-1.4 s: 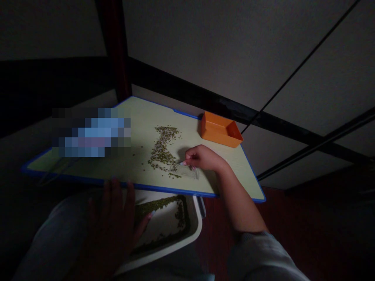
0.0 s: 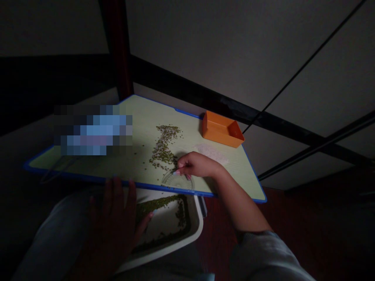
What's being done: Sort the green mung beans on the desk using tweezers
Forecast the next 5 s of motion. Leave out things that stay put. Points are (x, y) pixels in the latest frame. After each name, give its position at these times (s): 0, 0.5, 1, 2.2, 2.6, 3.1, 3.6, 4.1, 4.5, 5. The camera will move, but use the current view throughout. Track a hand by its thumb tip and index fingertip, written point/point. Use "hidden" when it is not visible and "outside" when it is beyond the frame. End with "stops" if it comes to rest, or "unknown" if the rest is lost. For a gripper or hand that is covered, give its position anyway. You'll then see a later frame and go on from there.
clear plastic protractor: (178, 182) (183, 170) (179, 172) (167, 169) (169, 171) (166, 169) (166, 167) (162, 158) (165, 153) (154, 148)
left hand: (148, 209)/(134, 184) (148, 210)/(133, 184) (148, 211)/(134, 185) (149, 217)/(133, 187) (148, 218)/(133, 187) (147, 218)/(133, 187) stops
right hand: (175, 175)/(186, 175) (181, 165)/(188, 168) (176, 168)/(186, 169) (166, 162)/(173, 167) (170, 163)/(177, 169) (166, 161)/(173, 167) (165, 158)/(173, 165) (163, 151)/(169, 157) (166, 147)/(172, 152) (155, 140)/(161, 144)

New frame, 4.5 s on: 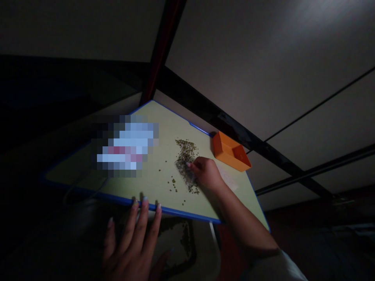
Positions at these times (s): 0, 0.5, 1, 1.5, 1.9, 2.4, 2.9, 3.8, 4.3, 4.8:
clear plastic protractor: (186, 172) (176, 164) (170, 174) (184, 176) (188, 185) (188, 190) (190, 185) (182, 186) (180, 194) (183, 204)
left hand: (168, 247)/(161, 211) (167, 246)/(162, 211) (166, 245)/(160, 211) (164, 246)/(160, 212) (166, 245)/(161, 210) (162, 249)/(150, 210) (160, 247)/(147, 207) (158, 247)/(146, 206) (155, 238)/(147, 200) (155, 236)/(149, 201)
right hand: (188, 165)/(193, 171) (178, 156)/(183, 161) (168, 169)/(175, 171) (190, 172)/(197, 177) (191, 179)/(196, 184) (190, 183)/(195, 189) (192, 178)/(198, 185) (185, 179)/(191, 184) (180, 188)/(189, 191) (180, 197)/(187, 199)

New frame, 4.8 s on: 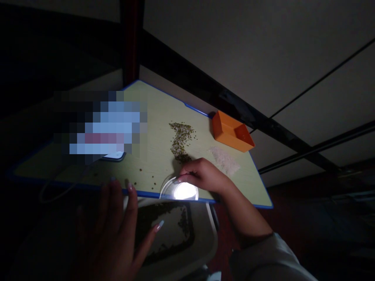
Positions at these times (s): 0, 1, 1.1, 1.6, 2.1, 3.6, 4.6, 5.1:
clear plastic protractor: (179, 189) (156, 165) (153, 164) (154, 181) (161, 183) (103, 179) (105, 178) (107, 189)
left hand: (152, 221)/(138, 189) (141, 223)/(112, 190) (141, 223)/(111, 190) (142, 223)/(117, 189) (141, 224)/(131, 190) (115, 242)/(75, 212) (119, 241)/(77, 213) (118, 237)/(79, 212)
right hand: (175, 183)/(183, 184) (156, 156)/(164, 159) (153, 157)/(161, 159) (151, 174)/(160, 175) (160, 175)/(168, 179) (107, 184)/(123, 185) (115, 181)/(128, 179) (124, 188)/(123, 184)

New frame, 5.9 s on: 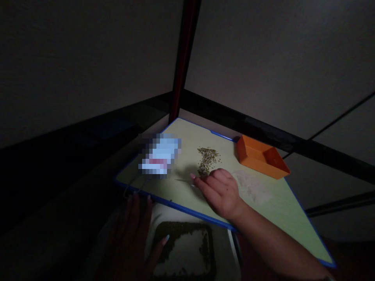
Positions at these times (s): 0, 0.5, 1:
clear plastic protractor: (188, 181) (178, 186) (182, 194)
right hand: (198, 186)/(192, 180) (181, 181)/(180, 185) (185, 188)/(183, 192)

